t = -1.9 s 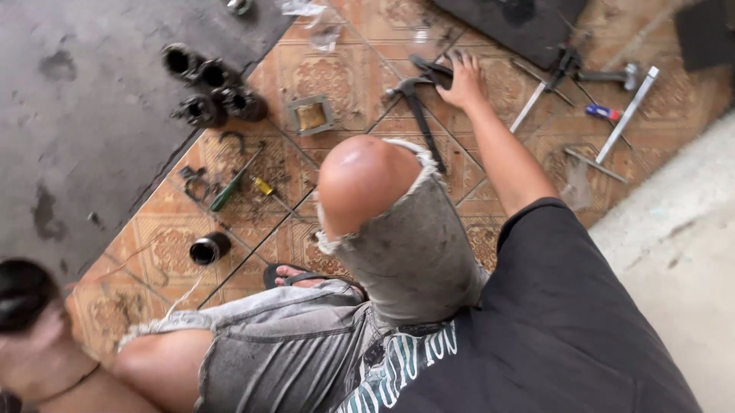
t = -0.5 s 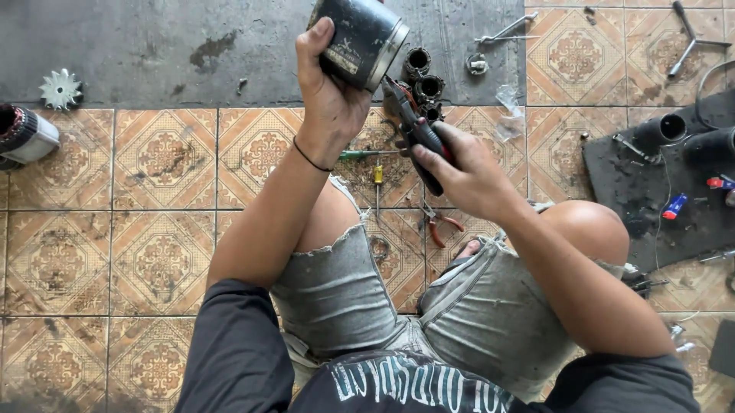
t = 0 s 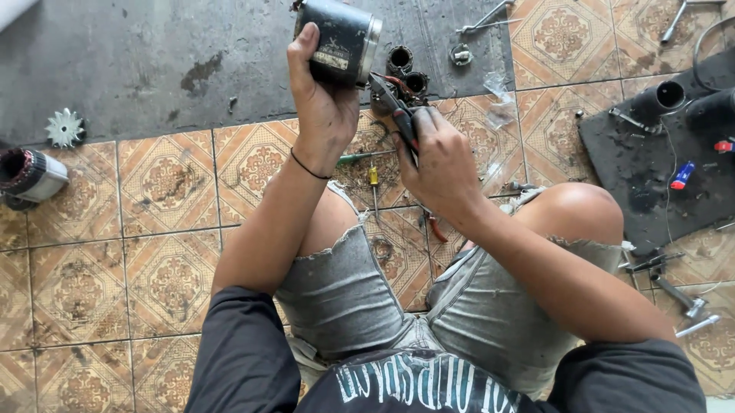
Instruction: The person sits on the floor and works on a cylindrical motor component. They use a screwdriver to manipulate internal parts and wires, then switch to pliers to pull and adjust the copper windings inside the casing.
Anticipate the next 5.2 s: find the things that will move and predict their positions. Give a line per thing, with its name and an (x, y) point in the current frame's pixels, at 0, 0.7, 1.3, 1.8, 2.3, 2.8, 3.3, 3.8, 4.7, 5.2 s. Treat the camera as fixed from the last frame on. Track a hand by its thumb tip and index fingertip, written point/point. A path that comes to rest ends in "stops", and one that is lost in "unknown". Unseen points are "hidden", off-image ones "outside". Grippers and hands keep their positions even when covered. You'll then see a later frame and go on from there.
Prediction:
black cylindrical motor casing: (339, 41) (362, 62) (369, 66) (348, 68) (325, 70) (298, 74) (286, 55) (293, 58) (274, 68) (315, 43)
black-handled combination pliers: (397, 112) (406, 114) (404, 117) (405, 115) (442, 158) (411, 143) (377, 145) (379, 143) (384, 159) (384, 157)
left hand: (310, 33)/(324, 21) (339, 42)/(350, 44) (375, 54)/(357, 27) unknown
right hand: (396, 139)/(404, 129) (428, 133)/(436, 128) (384, 140)/(402, 117) (416, 119)/(414, 120) (467, 177)/(460, 179) (424, 163)/(426, 163) (382, 168)/(384, 164) (385, 161)/(391, 157) (394, 175)/(402, 171) (394, 172)/(403, 169)

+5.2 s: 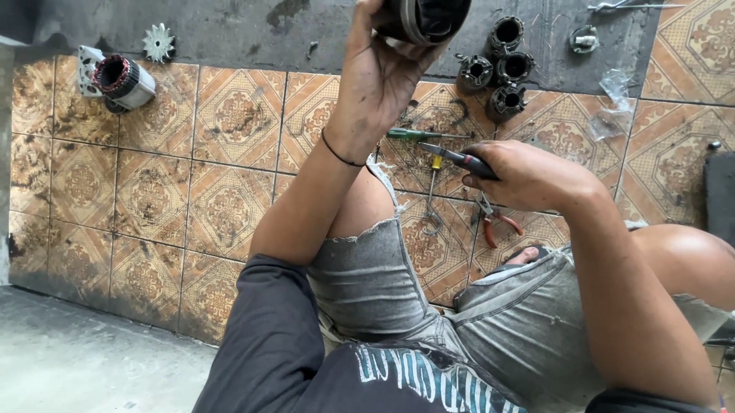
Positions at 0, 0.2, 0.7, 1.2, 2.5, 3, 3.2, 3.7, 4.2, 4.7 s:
black cylindrical motor casing: (423, 16) (419, 17) (409, 15) (413, 18) (460, 73) (463, 78) (465, 77) (442, 93) (417, 126) (422, 118)
black-handled combination pliers: (462, 161) (465, 163) (460, 167) (470, 162) (509, 88) (505, 86) (503, 86) (490, 103) (545, 130) (510, 146)
left hand: (375, 1)/outside (372, 2)/(407, 4) outside (433, 33)/outside (461, 113)/(470, 27) (466, 113)/(473, 31) (465, 114)/(472, 32) (450, 139)/(456, 85) (424, 174)/(442, 99) (435, 156)/(441, 76)
right hand: (468, 181)/(479, 179) (469, 184)/(481, 183) (465, 186)/(479, 186) (477, 184)/(490, 182) (513, 130)/(534, 78) (498, 126)/(523, 90) (501, 126)/(515, 111) (488, 103)/(495, 109) (550, 160)/(544, 151) (511, 180)/(502, 163)

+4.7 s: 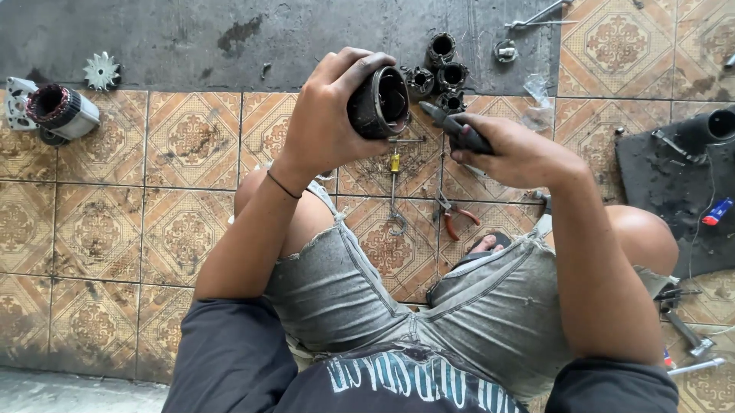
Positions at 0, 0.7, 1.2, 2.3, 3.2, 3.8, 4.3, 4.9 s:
black cylindrical motor casing: (378, 102) (390, 98) (387, 103) hidden (389, 117) (385, 115) (347, 260) outside
black-handled combination pliers: (457, 128) (440, 111) (433, 111) (447, 126) (439, 117) (428, 111) (437, 190) outside
right hand: (462, 158)/(452, 145) (448, 136)/(450, 89) (445, 134)/(446, 87) (446, 129)/(454, 115) (448, 127)/(454, 103) (455, 129)/(449, 94) (450, 190)/(449, 171) (414, 402)/(406, 389)

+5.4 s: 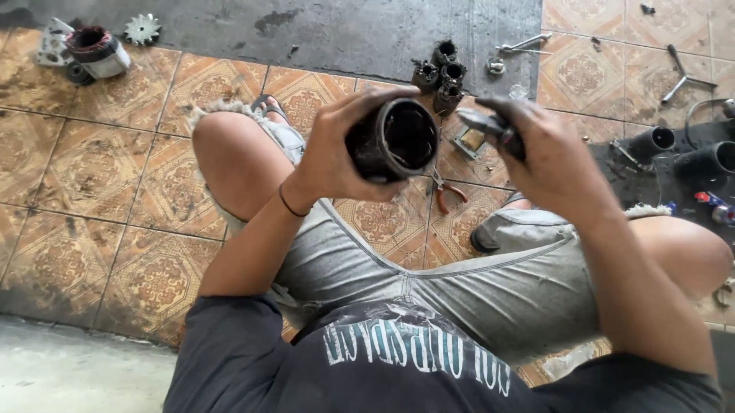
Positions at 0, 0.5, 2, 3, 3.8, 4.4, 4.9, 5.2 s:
black cylindrical motor casing: (393, 140) (409, 121) (403, 116) (403, 118) (397, 115) (393, 117) (402, 131) (401, 143)
black-handled combination pliers: (496, 128) (470, 121) (445, 121) (437, 125) (437, 120) (459, 136) (460, 150) (453, 152)
left hand: (412, 184)/(410, 97) (429, 149)/(414, 76) (417, 145)/(404, 70) (416, 144)/(405, 72) (417, 151)/(386, 83) (373, 115)/(378, 81) (369, 123)/(412, 129) (365, 117)/(410, 136)
right hand: (504, 144)/(486, 103) (483, 133)/(483, 94) (446, 129)/(454, 105) (444, 136)/(447, 102) (444, 138)/(449, 113) (468, 156)/(470, 128) (479, 179)/(480, 148) (472, 181)/(471, 149)

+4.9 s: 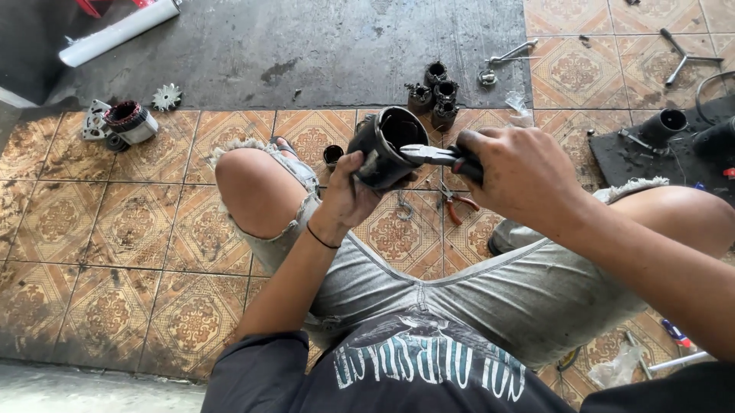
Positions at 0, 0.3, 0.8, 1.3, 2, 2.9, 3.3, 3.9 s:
black cylindrical motor casing: (387, 148) (390, 159) (395, 176) (392, 175) (393, 163) (381, 162) stops
black-handled combination pliers: (448, 158) (441, 161) (431, 166) (438, 152) (468, 136) (434, 151) stops
left hand: (356, 145)/(396, 145) (354, 141)/(397, 152) (360, 153)/(411, 162) (354, 179)/(409, 166) (363, 172)/(390, 144) (371, 181)/(357, 142) (372, 183)/(352, 144) (385, 186)/(357, 149)
right hand: (470, 183)/(466, 154) (463, 185)/(457, 156) (458, 189)/(450, 155) (466, 176)/(461, 148) (480, 150)/(471, 122) (446, 166)/(431, 130) stops

